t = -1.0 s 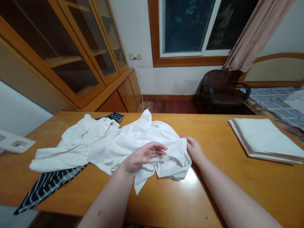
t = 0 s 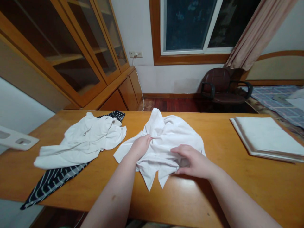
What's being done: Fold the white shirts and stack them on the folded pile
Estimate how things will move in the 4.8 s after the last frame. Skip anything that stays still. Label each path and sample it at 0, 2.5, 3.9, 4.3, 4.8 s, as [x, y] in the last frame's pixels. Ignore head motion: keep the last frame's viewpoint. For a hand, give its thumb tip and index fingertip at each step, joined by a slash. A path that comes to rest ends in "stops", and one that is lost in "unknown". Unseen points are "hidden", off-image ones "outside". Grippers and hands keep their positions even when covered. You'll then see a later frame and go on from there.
white button-up collared shirt: [162, 144] [188, 159] [178, 161] [178, 163] [178, 164]
left hand: [152, 138]/[151, 142] [169, 156]/[170, 149] [159, 143]/[157, 140] [157, 144]/[153, 128] [151, 139]/[153, 137]
right hand: [179, 174]/[172, 154] [201, 131]/[195, 134] [192, 140]/[190, 137] [187, 139]/[191, 143] [190, 138]/[188, 136]

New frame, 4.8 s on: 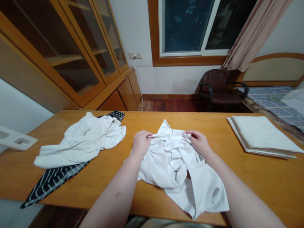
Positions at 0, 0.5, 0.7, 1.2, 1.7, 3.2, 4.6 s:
white button-up collared shirt: [177, 161] [175, 162] [175, 161] [174, 163] [172, 156] [163, 138] [163, 138]
left hand: [150, 138]/[153, 136] [152, 138]/[153, 131] [157, 140]/[156, 129] [159, 141]/[160, 133] [154, 136]/[148, 129] [157, 142]/[161, 135] [157, 142]/[161, 135]
right hand: [188, 137]/[186, 135] [190, 134]/[188, 129] [184, 138]/[182, 130] [181, 141]/[177, 135] [189, 142]/[190, 139] [194, 133]/[193, 135] [185, 143]/[193, 150]

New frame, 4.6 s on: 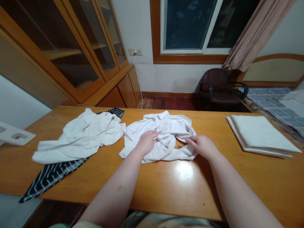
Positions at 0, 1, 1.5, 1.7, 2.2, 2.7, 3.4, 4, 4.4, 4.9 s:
white button-up collared shirt: [162, 136] [166, 134] [165, 133] [166, 133] [166, 133] [167, 133] [169, 133] [170, 132] stops
left hand: [156, 139]/[161, 132] [156, 140]/[160, 132] [157, 139]/[161, 132] [157, 140]/[161, 132] [157, 140]/[161, 132] [158, 141]/[162, 132] [148, 136]/[145, 133] [161, 151]/[164, 138] [154, 141]/[157, 142] [123, 124]/[125, 124]
right hand: [185, 140]/[192, 148] [197, 155]/[193, 145] unknown

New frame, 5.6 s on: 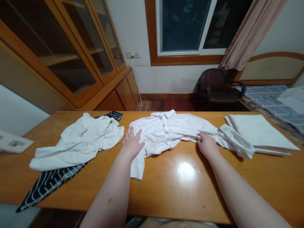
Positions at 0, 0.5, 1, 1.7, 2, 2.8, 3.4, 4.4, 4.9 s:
white button-up collared shirt: [167, 132] [166, 131] [165, 129] [165, 130] [164, 129] [166, 125] [167, 128] stops
left hand: [143, 143]/[141, 131] [136, 134]/[136, 126] [151, 146]/[158, 141] [147, 135]/[142, 139] [149, 137]/[143, 136] [142, 133]/[144, 132] [145, 134]/[143, 138] [134, 134]/[134, 135] [134, 131]/[135, 132]
right hand: [200, 140]/[196, 136] [201, 135]/[201, 136] [202, 132]/[201, 134] [204, 130]/[208, 131] [200, 131]/[204, 133] [198, 135]/[196, 134] [202, 132]/[203, 127] [199, 135]/[211, 123] [197, 137]/[197, 127]

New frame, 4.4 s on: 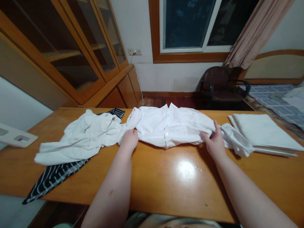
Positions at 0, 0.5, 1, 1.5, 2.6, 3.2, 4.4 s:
white button-up collared shirt: [169, 127] [169, 127] [174, 128] [173, 128] [172, 133] [172, 134] [174, 150]
left hand: [137, 132]/[136, 133] [137, 128]/[137, 129] [138, 125]/[135, 117] [142, 129]/[142, 121] [135, 128]/[135, 123] [165, 157]/[167, 147] [166, 151]/[162, 135]
right hand: [202, 134]/[214, 122] [200, 136]/[199, 126] [208, 131]/[213, 121] [205, 132]/[212, 123] [213, 133]/[212, 127] [190, 152]/[186, 146] [187, 143]/[187, 132]

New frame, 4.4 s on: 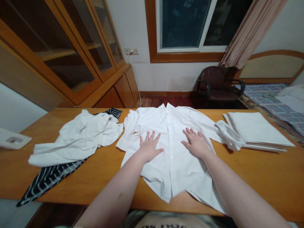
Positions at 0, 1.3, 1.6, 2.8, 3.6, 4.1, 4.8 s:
white button-up collared shirt: [171, 149] [172, 159] [173, 160] [172, 163] [171, 164] [167, 164] [167, 163]
left hand: [163, 149]/[159, 134] [168, 151]/[163, 146] [171, 132]/[169, 122] [172, 138]/[166, 130] [172, 133]/[168, 124] [168, 133]/[164, 124] [169, 133]/[170, 124]
right hand: [183, 141]/[184, 131] [184, 150]/[185, 137] [184, 154]/[185, 140] [173, 131]/[175, 123] [181, 129]/[186, 121] [209, 130]/[211, 126] [212, 131]/[212, 129]

